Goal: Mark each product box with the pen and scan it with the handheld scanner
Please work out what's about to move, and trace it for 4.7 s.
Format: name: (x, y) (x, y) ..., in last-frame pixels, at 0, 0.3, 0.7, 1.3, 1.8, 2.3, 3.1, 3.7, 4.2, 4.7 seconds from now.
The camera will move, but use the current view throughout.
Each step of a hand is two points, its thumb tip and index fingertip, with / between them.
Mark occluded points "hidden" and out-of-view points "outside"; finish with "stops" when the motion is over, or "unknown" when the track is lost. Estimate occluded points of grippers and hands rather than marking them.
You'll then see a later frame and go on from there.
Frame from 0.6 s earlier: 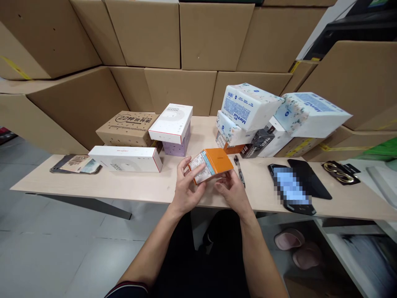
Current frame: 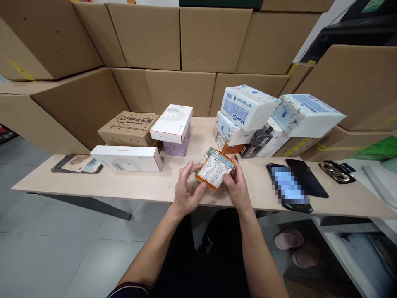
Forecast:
black and clear pen: (237, 160) (237, 160) (237, 160) (237, 160) (240, 165) (250, 168) (248, 176) (243, 174) (249, 174) (237, 176)
left hand: (204, 184)/(192, 162) (202, 176)/(195, 161) (204, 175)/(189, 156) (209, 178)/(200, 160) (208, 177)/(199, 159) (208, 177)/(199, 160) (208, 176)/(200, 159) stops
right hand: (224, 173)/(229, 157) (228, 170)/(225, 165) (222, 176)/(222, 165) (224, 171)/(222, 162) (238, 169)/(239, 160) (243, 165)/(243, 166) (229, 166)/(225, 161) (223, 166)/(221, 161) (237, 167)/(233, 160) (240, 177)/(233, 163)

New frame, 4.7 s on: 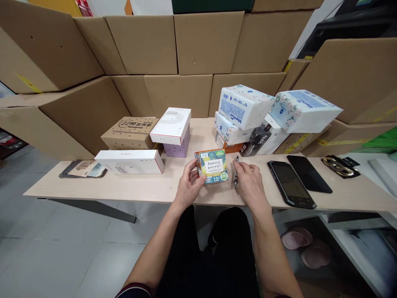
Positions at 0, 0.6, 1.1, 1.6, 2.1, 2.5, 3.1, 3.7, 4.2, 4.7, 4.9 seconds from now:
black handheld scanner: (291, 185) (291, 185) (285, 182) (266, 182) (230, 194) (231, 189) (231, 179) (233, 177) (246, 181) (279, 187) (281, 185)
left hand: (206, 174)/(198, 160) (204, 173)/(197, 159) (201, 168)/(196, 156) (194, 168)/(195, 161) (212, 174)/(226, 171) (212, 169)/(228, 164) (214, 166)/(229, 163) (214, 180)/(217, 166) (225, 185)/(216, 168) (224, 180)/(215, 167) (224, 179)/(216, 166)
right hand: (241, 175)/(234, 162) (273, 182)/(300, 176) (273, 186)/(300, 176) (251, 193)/(279, 173) (223, 200)/(250, 179) (224, 197)/(253, 176) (225, 192)/(251, 171) (227, 190)/(255, 168) (237, 194)/(267, 175) (271, 195)/(298, 184) (273, 192)/(295, 184)

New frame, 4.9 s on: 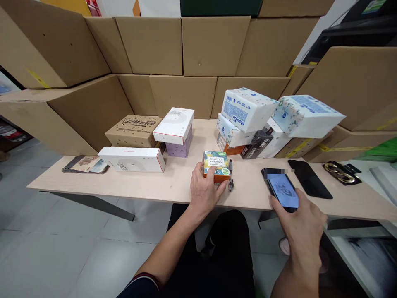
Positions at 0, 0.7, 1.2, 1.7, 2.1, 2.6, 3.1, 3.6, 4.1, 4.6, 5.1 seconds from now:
small orange box with colorful front: (216, 166) (200, 141) stops
white and blue floral tissue pack: (249, 109) (249, 109) (245, 110) (210, 164) (208, 166) (212, 170) (212, 172) (206, 171) (209, 174) stops
left hand: (224, 180)/(217, 166) (206, 150)/(210, 141) (209, 160)/(208, 157) (177, 163)/(182, 156) (182, 163)/(188, 157) (178, 166)/(189, 169) (183, 166)/(188, 170) (181, 173)/(180, 165) (185, 168)/(184, 159) (191, 169)/(188, 159) (198, 175)/(196, 163)
right hand: (273, 195)/(296, 188) (261, 157)/(279, 140) (242, 118)/(271, 95) (222, 177)/(230, 154) (223, 175)/(230, 159) (236, 175)/(234, 164) (236, 175)/(231, 166) (225, 178)/(226, 169) (230, 174)/(227, 169) (236, 171)/(229, 166) (231, 179)/(226, 167)

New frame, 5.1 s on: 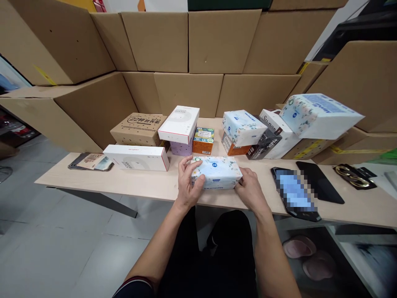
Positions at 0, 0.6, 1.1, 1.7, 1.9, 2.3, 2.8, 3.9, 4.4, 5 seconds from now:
black and clear pen: hidden (277, 170) (246, 163) (245, 162) (245, 162) (247, 163) (253, 179) (252, 182) stops
black handheld scanner: (295, 194) (295, 194) (295, 194) (295, 194) (295, 194) (295, 194) (295, 194) (285, 189) (229, 198) (228, 197)
left hand: (203, 175)/(201, 163) (213, 180)/(215, 173) stops
right hand: (236, 180)/(231, 167) (267, 170)/(271, 162) (230, 159)/(227, 156) (227, 159)/(226, 166) (226, 159)/(225, 166) (229, 159)/(227, 166) (253, 176)/(248, 167) (269, 197)/(302, 184) (220, 207)/(246, 185) (220, 207)/(245, 186)

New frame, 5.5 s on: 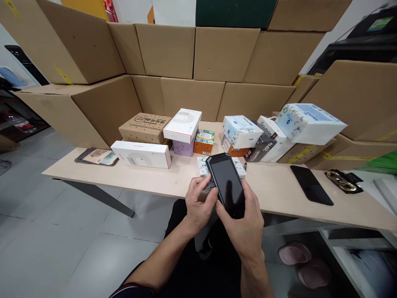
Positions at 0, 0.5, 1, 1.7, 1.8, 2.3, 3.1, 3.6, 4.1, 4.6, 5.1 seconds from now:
black handheld scanner: (226, 185) (227, 183) (248, 180) (292, 184) (293, 184) (297, 187) stops
white and blue floral tissue pack: (221, 168) (221, 168) (219, 171) (222, 171) (223, 171) (213, 168) (209, 128) (214, 124) (207, 127) stops
white and blue floral tissue pack: (242, 132) (242, 132) (242, 132) (242, 132) (242, 132) (242, 132) (242, 132) (242, 132) (239, 131) (249, 144) (218, 172)
left hand: (215, 189)/(212, 174) (210, 188)/(205, 173) (211, 185)/(197, 157) (212, 183)/(202, 159) (212, 183)/(202, 159) (211, 182)/(199, 167) (214, 145)/(208, 133) (221, 134)/(212, 125) (223, 166)/(222, 163) (212, 160)/(216, 157) (190, 162)/(195, 154)
right hand: (219, 198)/(243, 179) (219, 197)/(244, 178) (237, 194)/(269, 178) (278, 189)/(307, 183) (278, 187)/(305, 183) (272, 182)/(273, 180) (271, 184)/(271, 181) (260, 176)/(259, 173) (234, 142)/(259, 125) (254, 152)/(270, 143) (245, 169)/(238, 166)

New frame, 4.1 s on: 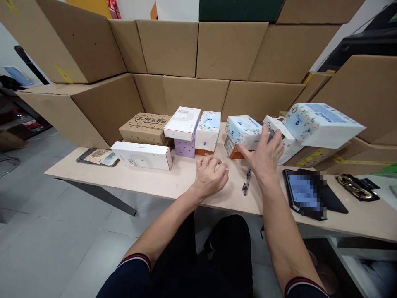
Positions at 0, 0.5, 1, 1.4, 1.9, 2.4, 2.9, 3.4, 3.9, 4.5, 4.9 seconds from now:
white and blue floral tissue pack: (244, 132) (255, 147) (221, 176) (222, 174) (225, 173) (224, 174) (227, 175) (224, 172) (227, 173) (224, 174) (223, 174)
left hand: (226, 169)/(225, 166) (215, 163)/(218, 160) (191, 165)/(197, 156) (198, 164)/(200, 158) (195, 167)/(197, 161) (195, 164)/(196, 159) (194, 172)/(195, 160) (195, 164)/(198, 157) (196, 173)/(197, 162) (200, 173)/(199, 160) (202, 171)/(207, 160)
right hand: (238, 143)/(266, 126) (260, 156)/(277, 146) (250, 173)/(242, 169) (247, 179)/(241, 175) (249, 180)/(245, 173) (248, 180)/(242, 179) (253, 186)/(245, 181) (247, 180)/(243, 177) (253, 183)/(245, 182) (255, 178)/(247, 177) (253, 180)/(245, 177)

